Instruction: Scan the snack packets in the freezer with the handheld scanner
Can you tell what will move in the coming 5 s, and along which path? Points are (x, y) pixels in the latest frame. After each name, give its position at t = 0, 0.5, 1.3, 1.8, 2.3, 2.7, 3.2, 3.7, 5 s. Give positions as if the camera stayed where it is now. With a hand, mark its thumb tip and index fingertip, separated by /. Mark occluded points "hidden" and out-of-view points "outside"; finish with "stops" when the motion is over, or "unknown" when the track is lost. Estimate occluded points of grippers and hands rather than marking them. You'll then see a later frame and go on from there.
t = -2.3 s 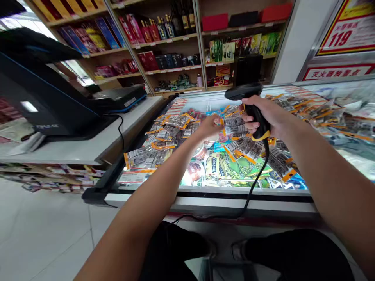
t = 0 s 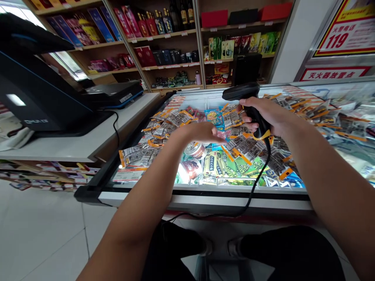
black and yellow barcode scanner: (252, 108) (250, 109) (243, 121) (247, 113) (251, 110) (252, 107) (243, 115) (248, 110) (250, 108)
orange-edged snack packet: (232, 135) (226, 130) (199, 117) hidden hidden hidden hidden hidden hidden
orange-edged snack packet: (246, 149) (246, 149) (246, 149) (246, 149) (246, 149) (233, 125) (201, 101) (200, 102) hidden
left hand: (224, 144)/(216, 141) (218, 127)/(217, 126) (190, 105)/(193, 105) (176, 110)/(174, 106) (253, 163)/(238, 150) (237, 131)/(233, 131) (206, 110)/(201, 109) (202, 108)/(198, 106) unknown
right hand: (237, 104)/(242, 111) (236, 106)/(241, 112) (231, 123)/(236, 126) (234, 109)/(239, 116) (237, 103)/(241, 111) (238, 101)/(243, 109) (229, 111)/(236, 119) (234, 105)/(239, 112) (236, 102)/(241, 108)

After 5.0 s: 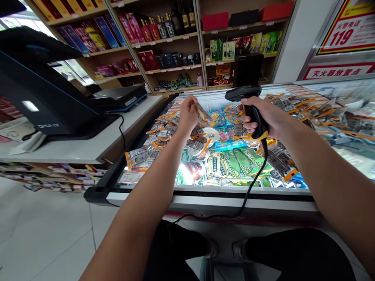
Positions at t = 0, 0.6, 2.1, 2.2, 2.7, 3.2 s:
black and yellow barcode scanner: (253, 109) (244, 122) (254, 108) (257, 104) (260, 102) (243, 124)
orange-edged snack packet: hidden hidden hidden (238, 129) (235, 129) (214, 127)
right hand: (239, 103)/(243, 109) (230, 118)/(241, 127) (243, 100)/(246, 106) (246, 96)/(250, 103) (249, 95)/(252, 102) (230, 117)/(234, 126)

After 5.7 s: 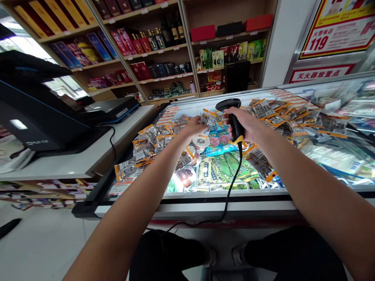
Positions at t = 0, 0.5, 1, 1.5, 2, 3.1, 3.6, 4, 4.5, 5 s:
black and yellow barcode scanner: hidden (220, 131) (227, 124) (234, 116) (236, 117) (228, 130) (230, 125) (231, 130) (231, 136) (251, 102)
orange-edged snack packet: (210, 120) (180, 117) (179, 119) hidden hidden hidden hidden hidden hidden hidden
orange-edged snack packet: hidden hidden hidden hidden hidden hidden hidden (217, 142) (202, 134) hidden
left hand: (209, 129)/(208, 124) (181, 114)/(180, 113) (177, 120)/(177, 120) (206, 127)/(201, 120) (222, 133)/(224, 124) (209, 145)/(205, 134) (208, 141)/(202, 130) (217, 148)/(216, 136) (203, 138)/(197, 129) (196, 135)/(198, 123)

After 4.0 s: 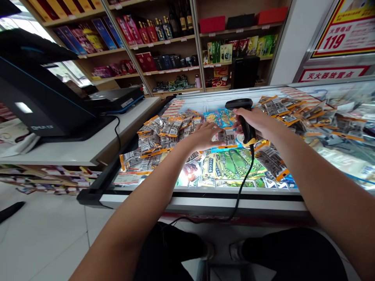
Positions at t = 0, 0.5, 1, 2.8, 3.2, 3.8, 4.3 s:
black and yellow barcode scanner: (242, 124) (243, 131) (267, 96) (251, 118) (257, 112) (265, 102) (264, 103)
orange-edged snack packet: (226, 137) (209, 129) hidden hidden hidden hidden hidden
orange-edged snack packet: hidden hidden hidden hidden hidden (244, 117) (231, 109)
left hand: (226, 143)/(224, 131) (210, 132)/(204, 123) (203, 129)/(206, 116) (236, 135)/(222, 125) (223, 129)/(208, 123) (245, 134)/(250, 127) (226, 119)/(229, 111)

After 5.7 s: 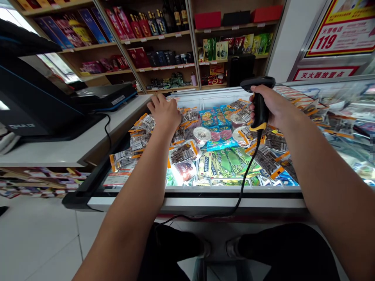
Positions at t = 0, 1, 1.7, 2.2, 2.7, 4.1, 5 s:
black and yellow barcode scanner: (259, 101) (254, 99) (247, 119) (248, 119) (255, 101) (305, 83) (275, 119)
orange-edged snack packet: (249, 136) (245, 134) (203, 113) (205, 115) (194, 111) hidden hidden
orange-edged snack packet: hidden hidden hidden hidden hidden (242, 115) (215, 111)
left hand: (185, 111)/(180, 104) (251, 137)/(242, 133) (197, 102)/(198, 103) (202, 103)/(200, 104) (193, 104)/(192, 103) (244, 125)/(239, 120) (218, 107)/(215, 106)
right hand: (249, 88)/(252, 97) (245, 86)/(248, 98) (233, 118)/(241, 124) (234, 117)/(245, 124) (243, 93)/(246, 103) (318, 73)/(287, 89) (269, 120)/(272, 129)

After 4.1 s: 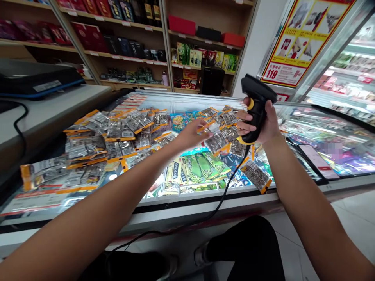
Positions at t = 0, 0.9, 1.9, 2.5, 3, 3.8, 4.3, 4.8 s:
black and yellow barcode scanner: (257, 107) (237, 132) (241, 120) (233, 125) (241, 118) (233, 131) (238, 125) (240, 121)
orange-edged snack packet: (212, 126) (187, 119) hidden hidden hidden hidden hidden hidden
orange-edged snack packet: hidden hidden (224, 135) (217, 140) (208, 134) (195, 124) hidden hidden
left hand: (213, 135)/(209, 130) (190, 116)/(187, 114) (215, 152)/(221, 141) (217, 148)/(216, 134) unknown
right hand: (264, 101)/(245, 109) (233, 133)/(236, 140) (235, 114)/(236, 119) (226, 118)/(226, 126) (237, 108)/(235, 118) (228, 129)/(230, 140) (232, 117)/(230, 127) (235, 111)/(233, 121)

